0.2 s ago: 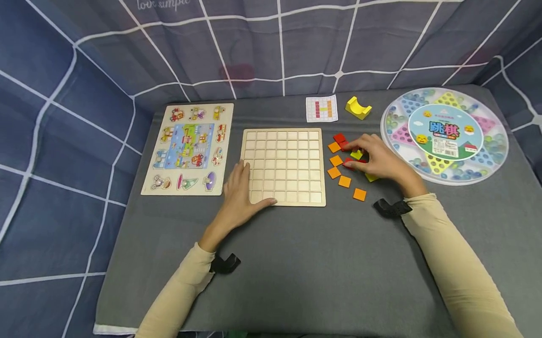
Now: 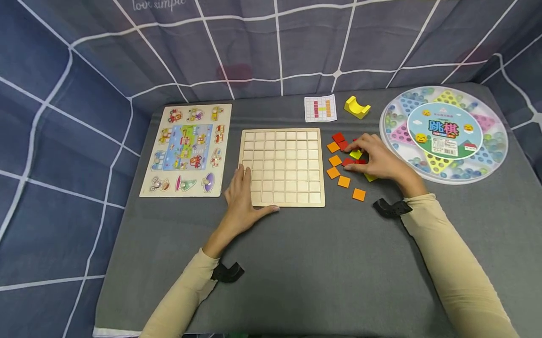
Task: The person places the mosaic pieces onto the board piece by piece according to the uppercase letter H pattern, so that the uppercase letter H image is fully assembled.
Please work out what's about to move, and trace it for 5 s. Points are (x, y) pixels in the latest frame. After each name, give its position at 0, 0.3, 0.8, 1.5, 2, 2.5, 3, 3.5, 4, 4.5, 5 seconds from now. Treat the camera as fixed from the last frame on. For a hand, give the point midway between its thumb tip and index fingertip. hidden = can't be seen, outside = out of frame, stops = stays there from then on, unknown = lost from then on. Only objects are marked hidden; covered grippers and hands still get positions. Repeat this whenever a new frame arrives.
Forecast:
red square mosaic tile: (348, 161) (348, 162) (348, 162) (346, 161) (344, 162) (345, 161) (344, 162) (343, 160) (327, 149) (289, 143) (270, 144)
right hand: (346, 161) (347, 164) (347, 164) (345, 163) (345, 163) (345, 164) (344, 163) (344, 162) (327, 152) (287, 143) (267, 144)

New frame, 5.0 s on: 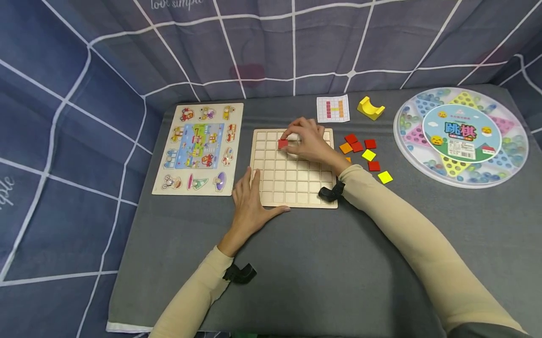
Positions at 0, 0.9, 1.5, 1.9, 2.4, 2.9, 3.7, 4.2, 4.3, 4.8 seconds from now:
right hand: (280, 144) (279, 142) (278, 143) (278, 143) (278, 144) (279, 145) (288, 144) (344, 142) (351, 144) (359, 147)

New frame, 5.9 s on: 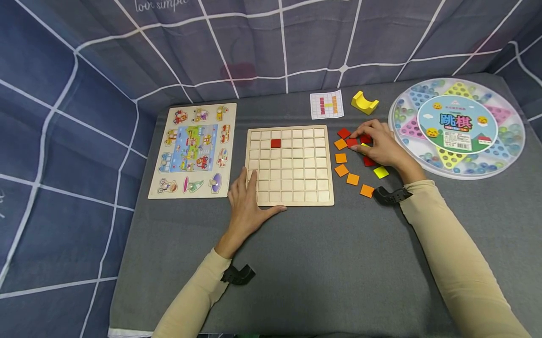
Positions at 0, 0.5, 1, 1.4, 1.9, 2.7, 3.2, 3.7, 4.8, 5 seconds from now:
red square mosaic tile: (351, 142) (352, 142) (351, 141) (342, 140) (320, 142) (276, 148) (275, 152) stops
right hand: (353, 142) (353, 142) (352, 141) (344, 140) (319, 142) (274, 150) stops

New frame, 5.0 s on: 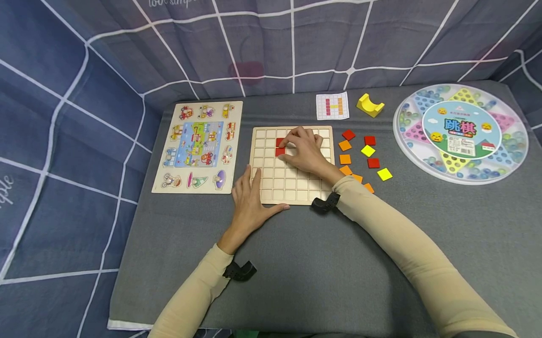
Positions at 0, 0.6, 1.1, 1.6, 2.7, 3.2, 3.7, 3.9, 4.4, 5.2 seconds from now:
right hand: (277, 152) (278, 152) (302, 147) (348, 131) stops

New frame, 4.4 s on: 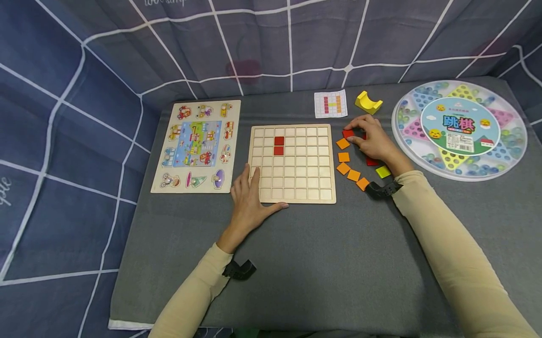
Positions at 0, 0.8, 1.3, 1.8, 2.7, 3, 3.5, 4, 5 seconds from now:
red square mosaic tile: (348, 133) (348, 133) (339, 135) (298, 147) (279, 157) stops
right hand: (348, 132) (348, 131) (338, 134) (296, 148) (275, 158) (275, 160) (274, 161) (275, 162) (348, 137)

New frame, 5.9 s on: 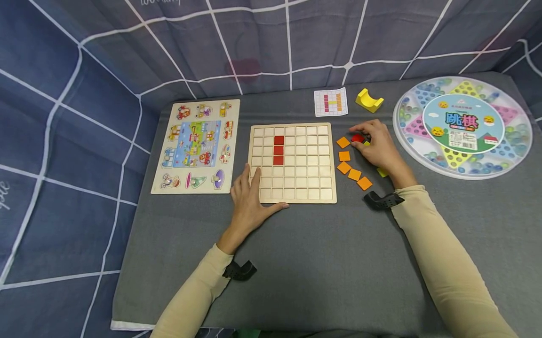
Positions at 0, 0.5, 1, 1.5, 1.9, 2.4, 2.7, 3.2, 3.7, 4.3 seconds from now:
red square mosaic tile: (358, 138) (357, 137) (358, 137) (357, 137) (357, 137) (357, 137) (355, 136) (340, 138) (295, 153) (277, 168)
right hand: (352, 135) (352, 136) (355, 136) (354, 137) (354, 136) (354, 136) (353, 135) (337, 137) (291, 155) (273, 170)

